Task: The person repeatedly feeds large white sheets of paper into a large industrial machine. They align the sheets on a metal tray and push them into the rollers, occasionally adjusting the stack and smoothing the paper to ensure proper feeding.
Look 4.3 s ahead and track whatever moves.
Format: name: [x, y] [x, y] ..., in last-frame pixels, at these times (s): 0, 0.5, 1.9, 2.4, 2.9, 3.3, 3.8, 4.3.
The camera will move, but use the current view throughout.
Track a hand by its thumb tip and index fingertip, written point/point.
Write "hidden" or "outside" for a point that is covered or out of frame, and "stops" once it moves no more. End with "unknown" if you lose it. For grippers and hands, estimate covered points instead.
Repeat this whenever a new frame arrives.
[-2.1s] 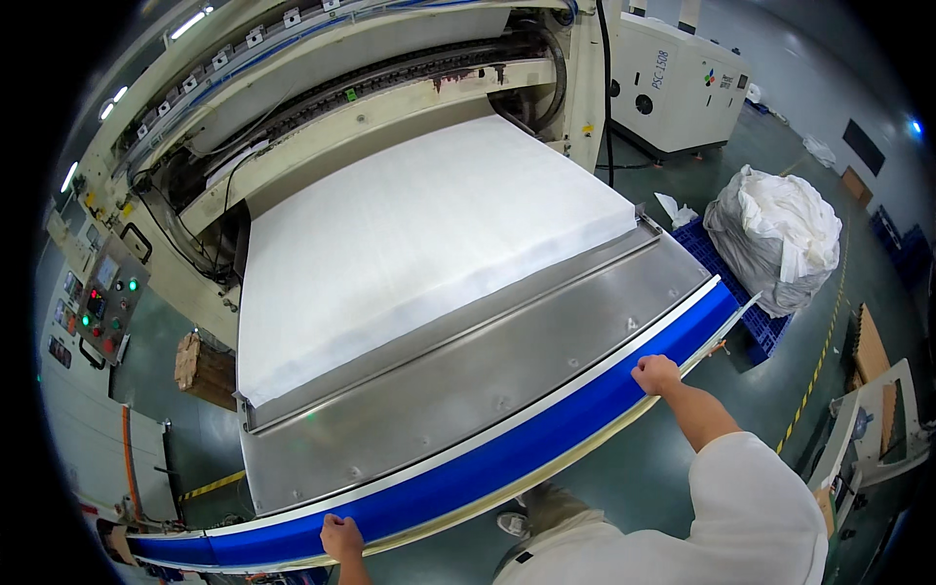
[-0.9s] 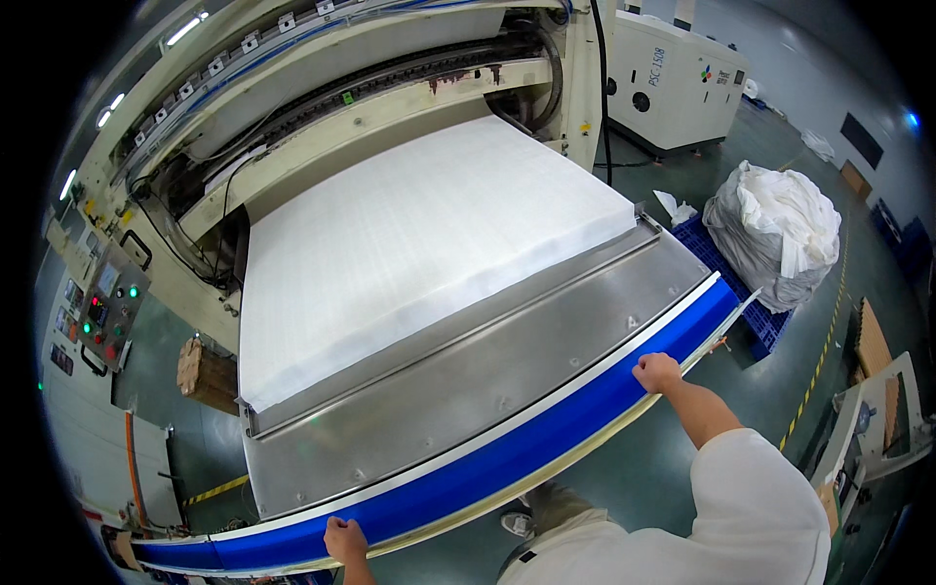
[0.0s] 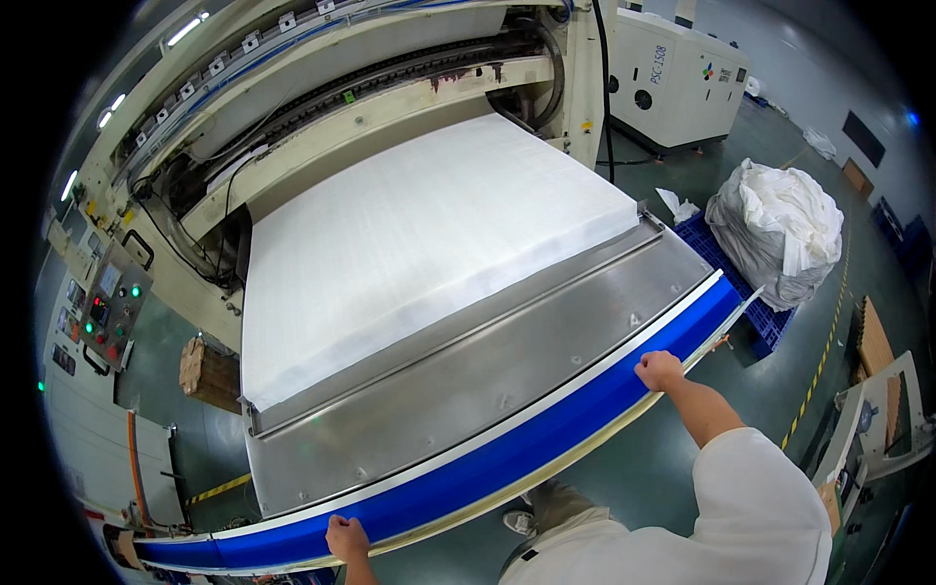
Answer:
left hand: [348, 524]/[346, 528] [348, 524]/[346, 528] [348, 523]/[346, 528] [355, 520]/[352, 525] [364, 528]/[363, 532] [373, 530]/[372, 534] [330, 431]/[317, 421] [329, 424]/[317, 414]

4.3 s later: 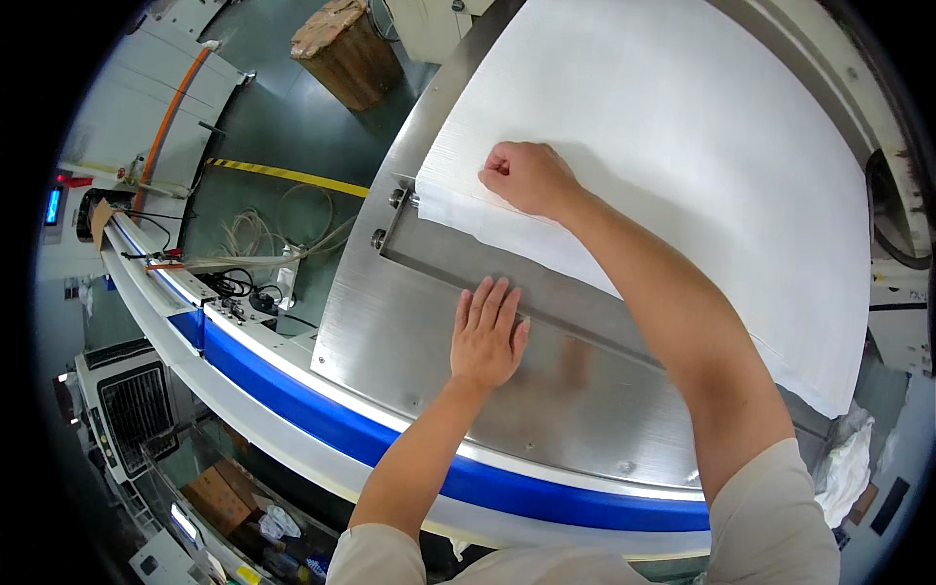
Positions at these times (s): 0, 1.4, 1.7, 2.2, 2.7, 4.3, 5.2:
long bundle of folded white paper: hidden [565, 258] [567, 256] [616, 310] [668, 324] [581, 509] [534, 484]
left hand: [523, 324]/[514, 291] [442, 232]/[441, 200] [449, 218]/[450, 180] [409, 234]/[421, 212] [375, 189]/[382, 180] [297, 432]/[294, 429] [352, 349]/[342, 330]
right hand: [491, 173]/[496, 177] [493, 166]/[496, 166] [489, 168]/[492, 167] [610, 270]/[615, 277] [818, 375]/[810, 386] [780, 520]/[780, 521] [743, 530]/[743, 529]

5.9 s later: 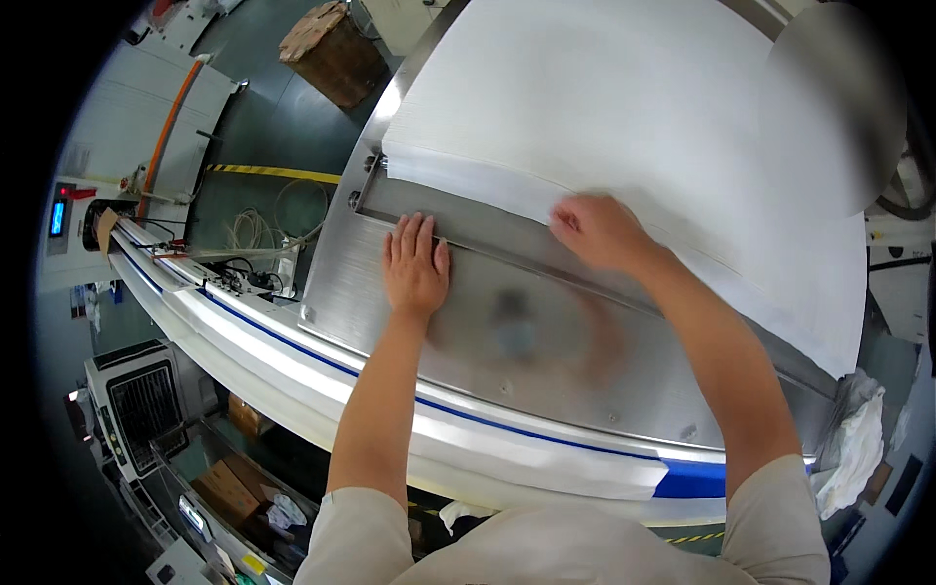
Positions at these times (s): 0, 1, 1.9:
long bundle of folded white paper: hidden [541, 198] [680, 274]
left hand: [440, 244]/[429, 218] [426, 164]/[429, 126] [369, 161]/[374, 154]
right hand: [561, 224]/[567, 225] [452, 126]/[454, 126] [803, 316]/[795, 333]

